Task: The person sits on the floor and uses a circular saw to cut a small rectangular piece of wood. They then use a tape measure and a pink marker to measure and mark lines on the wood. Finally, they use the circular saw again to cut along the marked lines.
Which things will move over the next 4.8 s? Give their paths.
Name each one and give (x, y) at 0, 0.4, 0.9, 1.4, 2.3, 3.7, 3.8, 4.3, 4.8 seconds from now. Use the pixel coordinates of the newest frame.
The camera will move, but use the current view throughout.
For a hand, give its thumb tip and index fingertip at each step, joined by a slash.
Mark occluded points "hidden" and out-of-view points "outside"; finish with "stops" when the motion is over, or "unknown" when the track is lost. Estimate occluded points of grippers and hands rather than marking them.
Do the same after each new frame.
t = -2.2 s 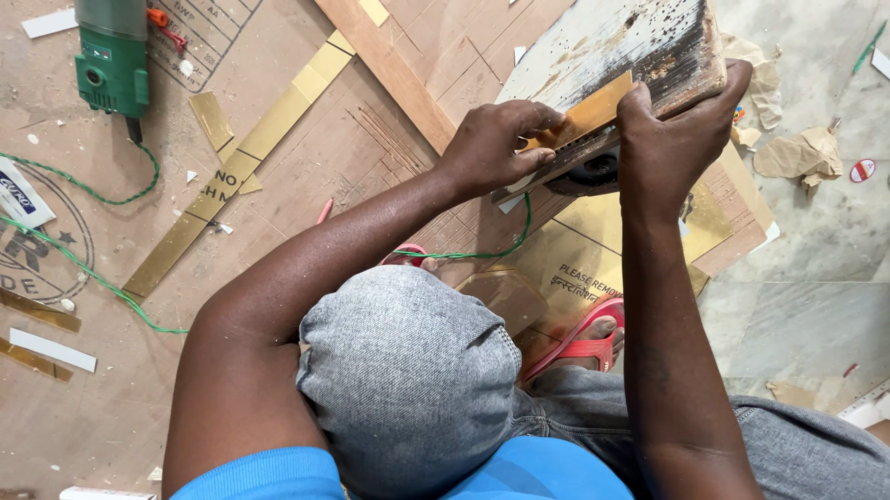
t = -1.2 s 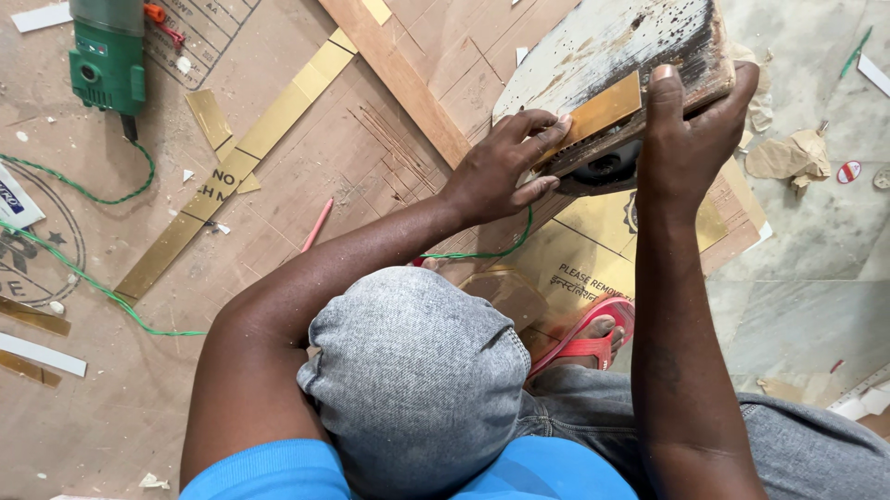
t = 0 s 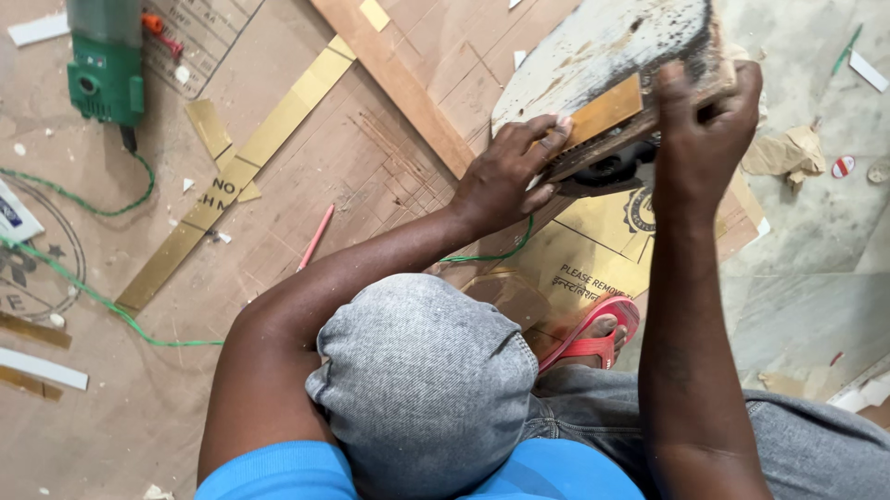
circular saw with white base plate: (612, 86) (729, 101) (672, 127) (709, 155) (624, 48) (488, 78) (470, 90) (471, 118) (485, 100)
small gold laminate piece: (602, 110) (608, 117) (741, 33) (751, 81) hidden (238, 332) (234, 351) (185, 361) (195, 304)
blue tape measure: hidden hidden hidden hidden hidden (189, 359) (180, 371) (204, 373) (204, 373)
left hand: (552, 189)/(569, 121) (589, 144)/(585, 97) (748, 35)/(713, 9) (713, 112)/(729, 47) outside (251, 358)/(214, 344) (251, 373)/(208, 357) (209, 375)/(175, 379) (220, 322)/(181, 319)
right hand: (677, 80)/(709, 75) (790, 85)/(694, 101) (712, 93)/(683, 128) (700, 97)/(677, 122) (646, 112)/(676, 80) (609, 81)/(591, 79) (595, 87)/(576, 87) (618, 121)/(606, 132) (608, 135)/(621, 115)

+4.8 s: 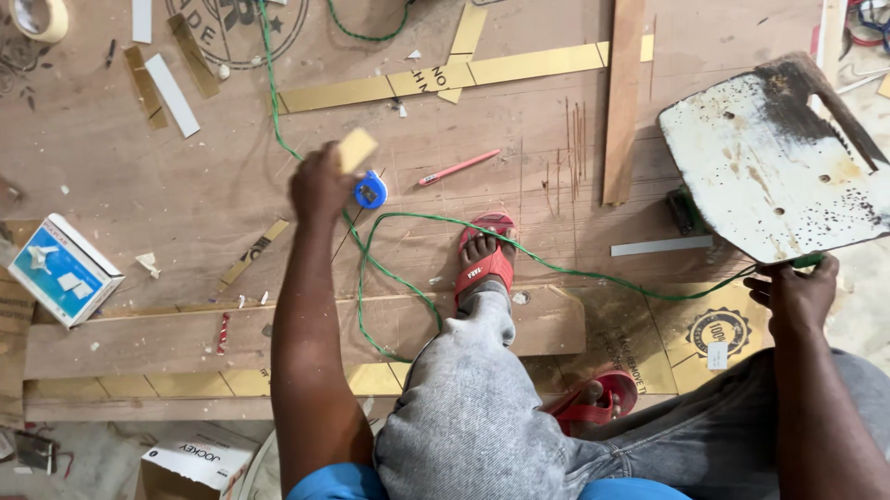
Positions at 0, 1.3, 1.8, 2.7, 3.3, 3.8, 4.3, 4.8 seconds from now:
circular saw with white base plate: (773, 167) (799, 198) (808, 215) stops
long gold laminate strip: (466, 74) (466, 74) (466, 74) (411, 107) (517, 53) (686, 196) (589, 161) (619, 199)
flat wooden stick: (623, 97) (623, 97) (623, 97) (589, 94) (591, 202) (590, 239) stops
left hand: (360, 177)/(335, 149) (489, 164)/(488, 143) (498, 94)/(499, 77) (466, 115)/(462, 86) (488, 104)/(477, 29) (582, 236)/(602, 155) (547, 197)/(544, 176) (556, 231)/(549, 193)
right hand: (783, 263)/(803, 256) (743, 293)/(764, 305) (615, 329)/(620, 317) (601, 216)/(614, 189) (594, 297)/(600, 302) (764, 137)/(746, 137) (717, 48)/(700, 9) (656, 94)/(635, 61)

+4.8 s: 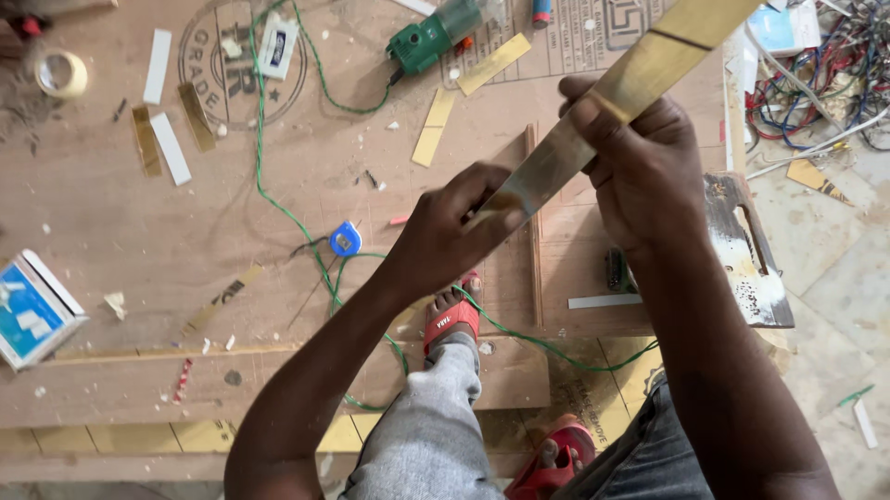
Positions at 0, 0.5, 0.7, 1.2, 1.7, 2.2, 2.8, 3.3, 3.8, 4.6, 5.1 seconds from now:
long gold laminate strip: (556, 156) (499, 197) (466, 239) (507, 178) (412, 177) (410, 217) (442, 125) (499, 127) (528, 144) (530, 141) (515, 145)
left hand: (515, 214)/(512, 188) (527, 174)/(522, 172) (508, 169)/(519, 168) (527, 156)/(527, 143) (531, 172)/(536, 159) (556, 196)/(548, 205) (461, 143)/(462, 130) (273, 62)/(286, 42) (294, 158)/(293, 157) (310, 163)/(313, 163) (312, 162)/(312, 163)
right hand: (588, 104)/(575, 85) (523, 172)/(523, 160) (506, 179)/(504, 166) (578, 123)/(614, 129) (562, 195)/(571, 183) (628, 184)/(613, 177) (803, 119)/(797, 103) (625, 155)/(598, 146) (556, 152)/(542, 152) (574, 142)/(556, 153) (587, 140)/(575, 151)

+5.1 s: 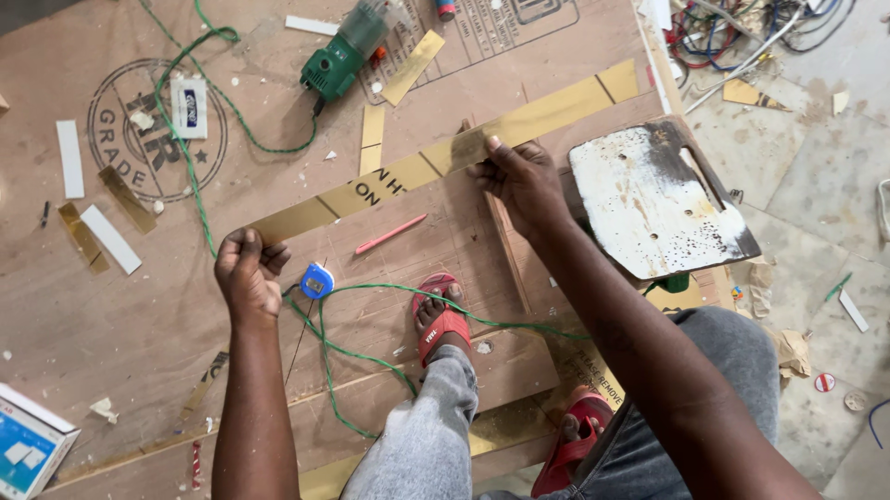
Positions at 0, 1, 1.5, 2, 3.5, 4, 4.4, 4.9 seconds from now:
long gold laminate strip: (434, 162) (428, 148) (446, 175) (439, 184) (424, 175) stops
flat wooden stick: (501, 229) (499, 234) (535, 276) (531, 274) (507, 256) stops
blue tape measure: (316, 281) (316, 281) (316, 281) (316, 281) (310, 282) (315, 286) (404, 240) (426, 246)
pink marker pen: (391, 233) (391, 233) (391, 233) (391, 233) (334, 237) (354, 238) (398, 215) (430, 221)
left hand: (250, 233)/(251, 233) (312, 208)/(306, 203) (323, 229)/(320, 219) (313, 228)/(309, 221) (319, 283)/(330, 265) (339, 285)/(344, 275) (437, 252)/(416, 223) (455, 259)/(440, 225)
right hand: (496, 141)/(489, 153) (510, 266)/(515, 268) (541, 310)/(550, 316) (539, 299)/(536, 305) (411, 238)/(388, 225) (408, 249)/(406, 243) (440, 237)/(431, 230) (455, 236)/(459, 238)

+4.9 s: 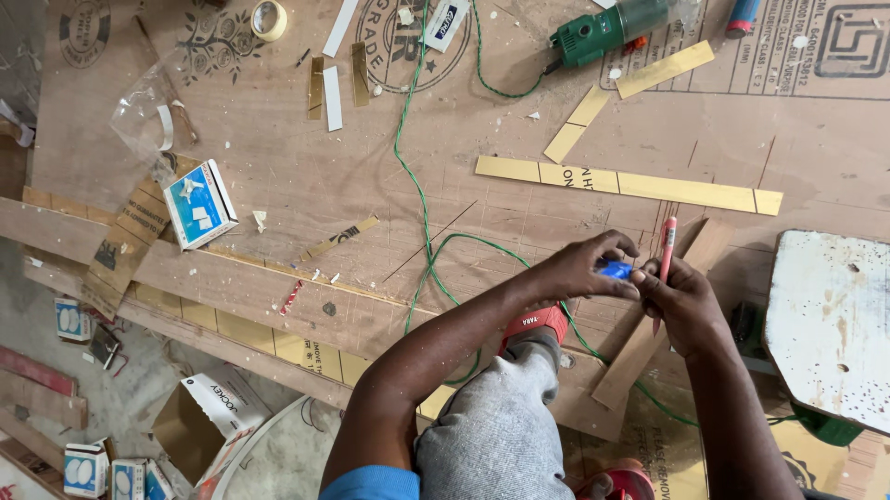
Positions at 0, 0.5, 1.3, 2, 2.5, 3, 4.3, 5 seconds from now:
blue tape measure: (617, 271) (512, 243) (582, 228) (583, 223) (586, 221) (580, 227) (592, 212) (596, 210)
pink marker pen: (666, 261) (841, 248) (700, 295) (681, 329) (730, 269) (653, 281) (708, 277) (722, 283)
left hand: (631, 297)/(629, 253) (526, 244)/(522, 239) (580, 227)/(576, 226) (583, 225)/(580, 223) (584, 225)/(584, 221) (599, 206)/(593, 208) (581, 207)/(583, 208) (585, 206)/(586, 208)
right hand: (640, 273)/(642, 276) (821, 233)/(814, 232) (687, 318)/(704, 318) (654, 350)/(706, 339) (710, 276)/(697, 279) (649, 292)/(655, 297) (698, 271)/(684, 273) (717, 277)/(693, 285)

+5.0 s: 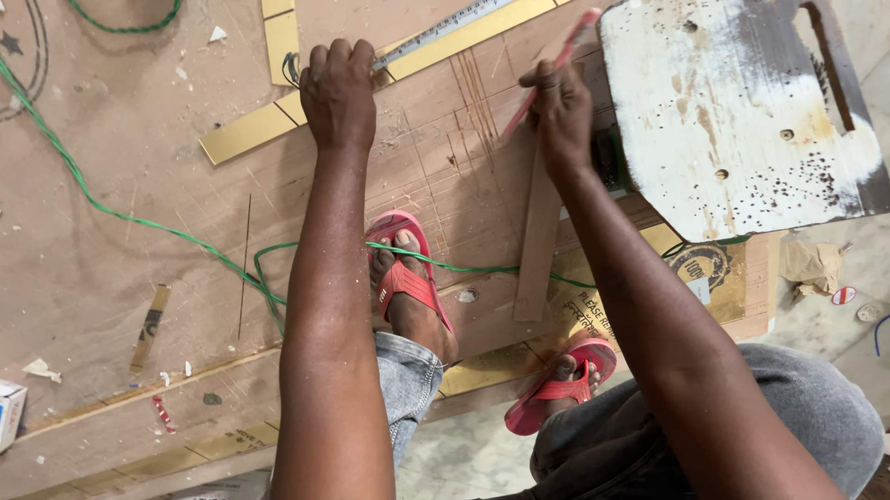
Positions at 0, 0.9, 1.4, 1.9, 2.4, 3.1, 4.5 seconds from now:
pink marker pen: (551, 72) (554, 65) (546, 61) (545, 63) (548, 57) (588, 19) hidden
left hand: (358, 66)/(360, 67) (362, 66)/(366, 64) (359, 61)/(369, 66) (358, 53)/(362, 60) (351, 59)/(360, 69) (369, 46)/(367, 67) (372, 46)/(367, 60)
right hand: (542, 69)/(525, 89) (521, 56)/(516, 52) (499, 51)/(502, 55) (501, 52)/(503, 50) (498, 48)/(500, 48) (488, 25)/(497, 21) (493, 25)/(503, 21)

